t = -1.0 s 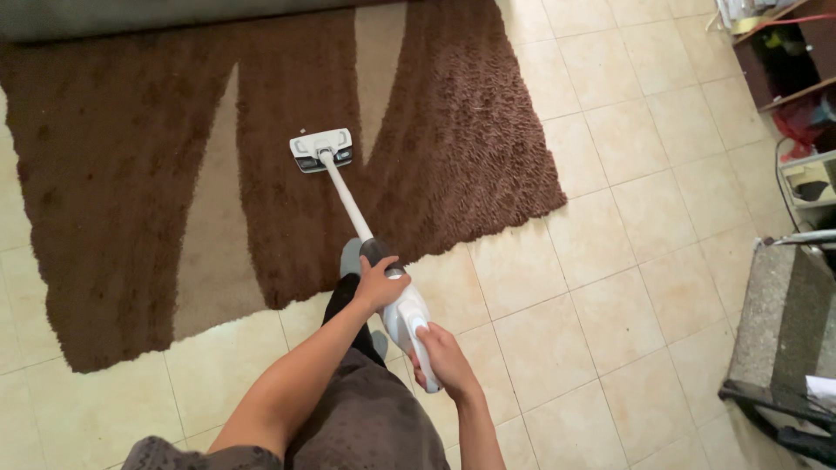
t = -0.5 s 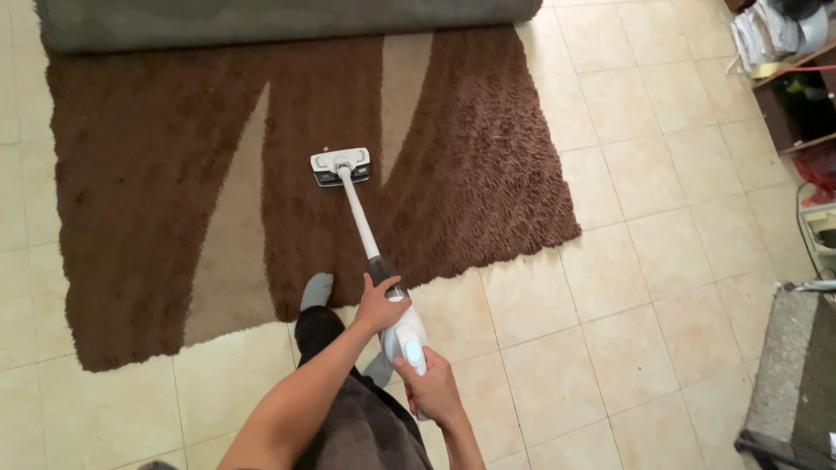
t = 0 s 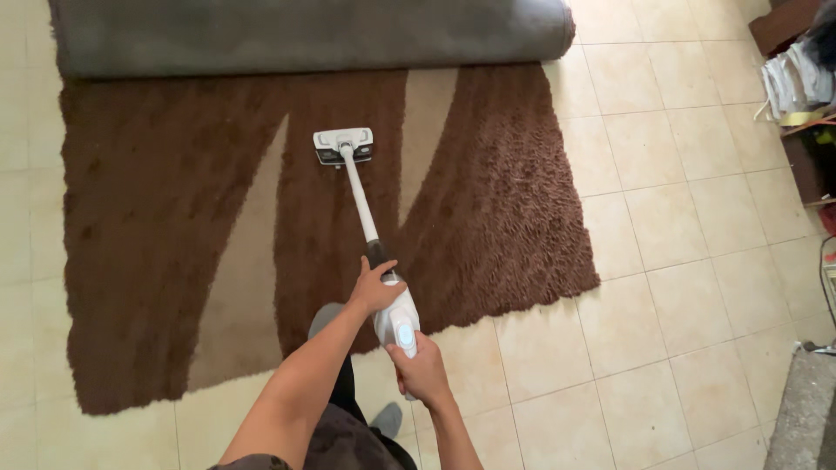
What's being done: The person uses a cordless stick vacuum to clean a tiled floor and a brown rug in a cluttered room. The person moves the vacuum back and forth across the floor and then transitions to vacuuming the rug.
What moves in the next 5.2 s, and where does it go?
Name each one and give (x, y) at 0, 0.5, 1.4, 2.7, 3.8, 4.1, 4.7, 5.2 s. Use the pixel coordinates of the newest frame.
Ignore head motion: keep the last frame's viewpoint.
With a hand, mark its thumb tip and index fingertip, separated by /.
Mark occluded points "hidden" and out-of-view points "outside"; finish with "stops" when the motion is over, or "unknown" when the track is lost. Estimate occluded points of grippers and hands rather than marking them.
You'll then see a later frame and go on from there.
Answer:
white cordless stick vacuum: (375, 249) (338, 143) (312, 249) (279, 328) (231, 134) (216, 168) (166, 357) (147, 398)
left hand: (402, 285)/(395, 262) (368, 186)/(362, 168) (349, 277)/(345, 257) (320, 350)/(316, 321) (276, 179)/(278, 163) (267, 213)/(271, 195) (231, 368)/(236, 341) (213, 409)/(215, 374)
right hand: (390, 347)/(394, 351) (342, 216)/(346, 221) (311, 337)/(318, 343) (277, 451)/(282, 449) (219, 211)/(226, 214) (207, 245)/(213, 249) outside outside

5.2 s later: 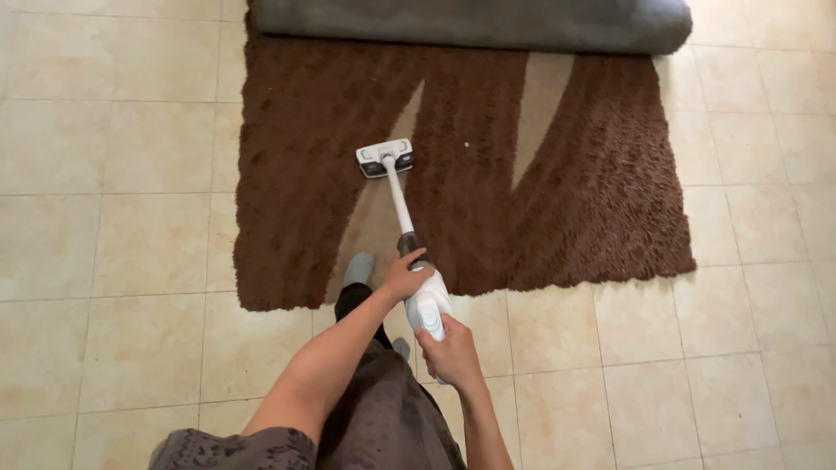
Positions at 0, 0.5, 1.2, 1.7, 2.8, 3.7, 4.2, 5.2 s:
white cordless stick vacuum: (409, 240) (397, 188) (396, 182) (391, 143) (376, 57) (332, 191) (314, 256) (286, 109)
left hand: (433, 270)/(427, 248) (428, 227)/(421, 210) (426, 223)/(418, 204) (418, 189)/(412, 167) (396, 103)/(392, 91) (368, 226)/(361, 211) (347, 290)/(340, 267) (317, 150)/(312, 135)
right hand: (419, 329)/(422, 333) (413, 265)/(417, 273) (407, 264)/(411, 270) (394, 227)/(399, 234) (370, 108)/(374, 116) (333, 265)/(338, 267) (312, 359)/(314, 349) (284, 176)/(284, 170)

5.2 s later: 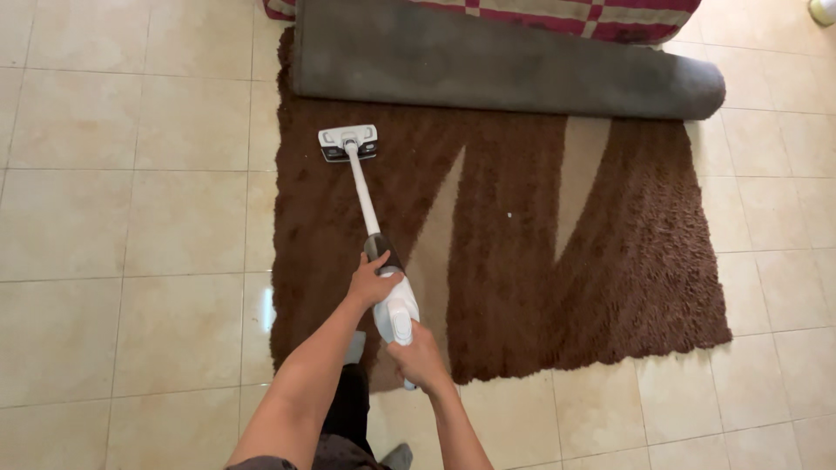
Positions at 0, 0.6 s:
white cordless stick vacuum: (376, 243) (341, 199)
left hand: (401, 277)/(388, 253) (373, 236)/(363, 217)
right hand: (394, 344)/(389, 332) (347, 288)/(350, 277)

